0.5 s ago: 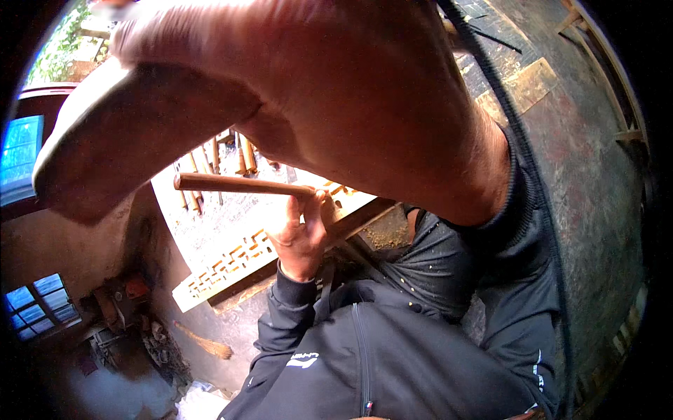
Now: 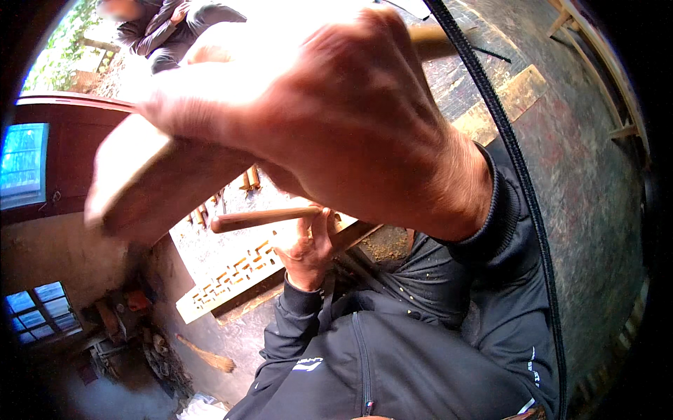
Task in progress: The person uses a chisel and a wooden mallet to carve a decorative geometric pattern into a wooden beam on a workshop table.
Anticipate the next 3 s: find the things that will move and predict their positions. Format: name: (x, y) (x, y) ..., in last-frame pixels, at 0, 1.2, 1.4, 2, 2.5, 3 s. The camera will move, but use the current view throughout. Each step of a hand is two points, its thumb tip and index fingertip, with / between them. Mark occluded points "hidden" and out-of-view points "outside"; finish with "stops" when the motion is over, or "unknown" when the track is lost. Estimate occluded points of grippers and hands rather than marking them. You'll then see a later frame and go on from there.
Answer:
wooden mallet: (195, 157) (279, 129) (278, 129) (273, 141) (229, 117) (239, 152)
chisel with brown wooden handle: (273, 216) (251, 209) (248, 214) (282, 220) (284, 194) (291, 209)
left hand: (315, 220)/(316, 209) (322, 214)/(299, 203) (320, 211)/(297, 204) (330, 212)/(317, 205) (325, 206)/(315, 199) (329, 215)/(328, 208)
right hand: (216, 122)/(174, 111) (306, 133)/(251, 110) (307, 133)/(250, 106) (312, 129)/(246, 104) (263, 109)/(201, 77) (240, 140)/(202, 108)

